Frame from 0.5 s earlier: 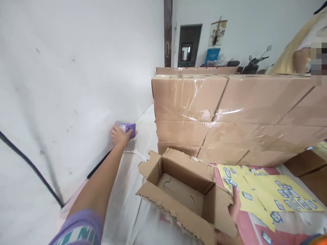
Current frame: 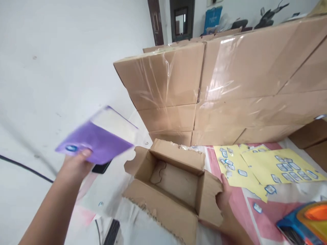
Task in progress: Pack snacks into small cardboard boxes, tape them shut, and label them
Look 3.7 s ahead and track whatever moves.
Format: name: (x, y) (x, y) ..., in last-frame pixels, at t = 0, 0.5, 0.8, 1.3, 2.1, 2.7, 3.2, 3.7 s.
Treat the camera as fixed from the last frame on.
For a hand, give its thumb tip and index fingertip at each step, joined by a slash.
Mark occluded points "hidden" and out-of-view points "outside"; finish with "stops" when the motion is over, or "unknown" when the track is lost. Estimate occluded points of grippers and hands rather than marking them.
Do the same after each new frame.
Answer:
small cardboard box with tape-covered flaps: hidden (170, 192) (173, 193) (179, 189) (189, 191) (187, 186) (183, 187) (185, 189)
purple tissue pack: (100, 138) (182, 203) (189, 224) (189, 224) (189, 224) hidden hidden hidden
orange and blue tape dispenser with yellow tape: (306, 223) (306, 223) (306, 223) (306, 223) (306, 223) (306, 223) (304, 237) (268, 237)
left hand: (99, 146)/(92, 127) (160, 188)/(171, 173) (144, 187)/(155, 175) (146, 196)/(137, 175) (161, 183)/(162, 159) (189, 199)/(188, 181) (212, 224)/(217, 223) outside

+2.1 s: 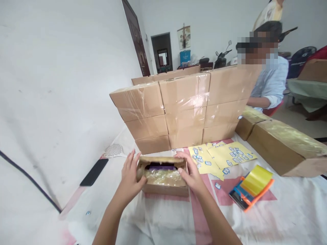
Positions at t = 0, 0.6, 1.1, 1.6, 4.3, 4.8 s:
orange and blue tape dispenser with yellow tape: (252, 187) (252, 187) (243, 195) (220, 198) hidden (255, 206)
strip of clear tape: hidden hidden hidden hidden (115, 213) (143, 206)
left hand: (143, 173)/(143, 154) (163, 180)/(162, 167) (179, 195)/(182, 192) (220, 230)/(224, 237) (118, 217)/(120, 215) (142, 207)/(143, 200)
right hand: (178, 167)/(177, 157) (272, 179)/(290, 187) (245, 189)/(243, 184) (238, 209)/(226, 216) unknown

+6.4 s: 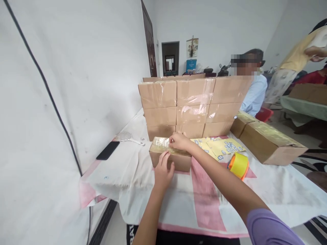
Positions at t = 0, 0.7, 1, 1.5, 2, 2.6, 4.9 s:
strip of clear tape: (168, 148) (170, 142) (173, 138) (169, 145) (172, 144) hidden hidden
right hand: (170, 145)/(171, 145) (170, 135)/(173, 138) (175, 129)/(176, 135) (168, 142)/(170, 145) (171, 140)/(174, 131) (233, 141)/(234, 142) (246, 147)/(242, 146)

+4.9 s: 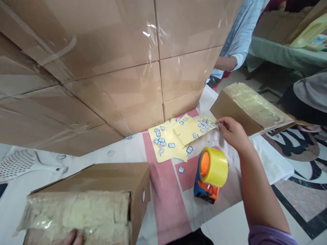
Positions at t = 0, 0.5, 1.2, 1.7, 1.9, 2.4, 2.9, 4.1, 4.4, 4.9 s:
small cardboard box with tape-covered flaps: hidden (85, 212) (89, 213) (92, 210) (91, 212) (92, 212) (93, 212) (90, 214) (84, 191) (94, 179)
small blue and white label sticker: hidden hidden hidden hidden hidden hidden (159, 136) (159, 166) (139, 206) (135, 196)
right hand: (219, 126)/(215, 124) (207, 129)/(205, 129) (172, 142)/(161, 144) (166, 145)/(167, 146) (166, 156)/(167, 160) (166, 139)/(162, 138) (162, 137)/(159, 137) (161, 165)/(160, 165) (145, 205)/(140, 194) (138, 198)/(132, 189)

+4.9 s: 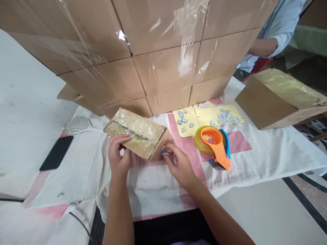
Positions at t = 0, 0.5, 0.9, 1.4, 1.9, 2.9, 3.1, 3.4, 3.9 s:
right hand: (167, 156)/(164, 148) (168, 156)/(164, 154) (169, 153)/(162, 149) (164, 153)/(164, 144) (158, 162)/(167, 140) (177, 175)/(166, 172) (175, 183)/(170, 172) (182, 199)/(173, 192) (200, 113)/(195, 107)

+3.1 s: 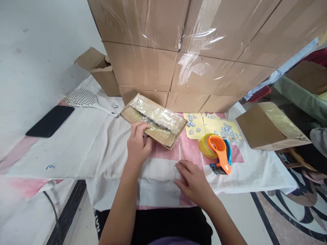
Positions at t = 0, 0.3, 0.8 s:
right hand: (177, 178)/(174, 167) (183, 193)/(175, 186) (210, 121)/(206, 115)

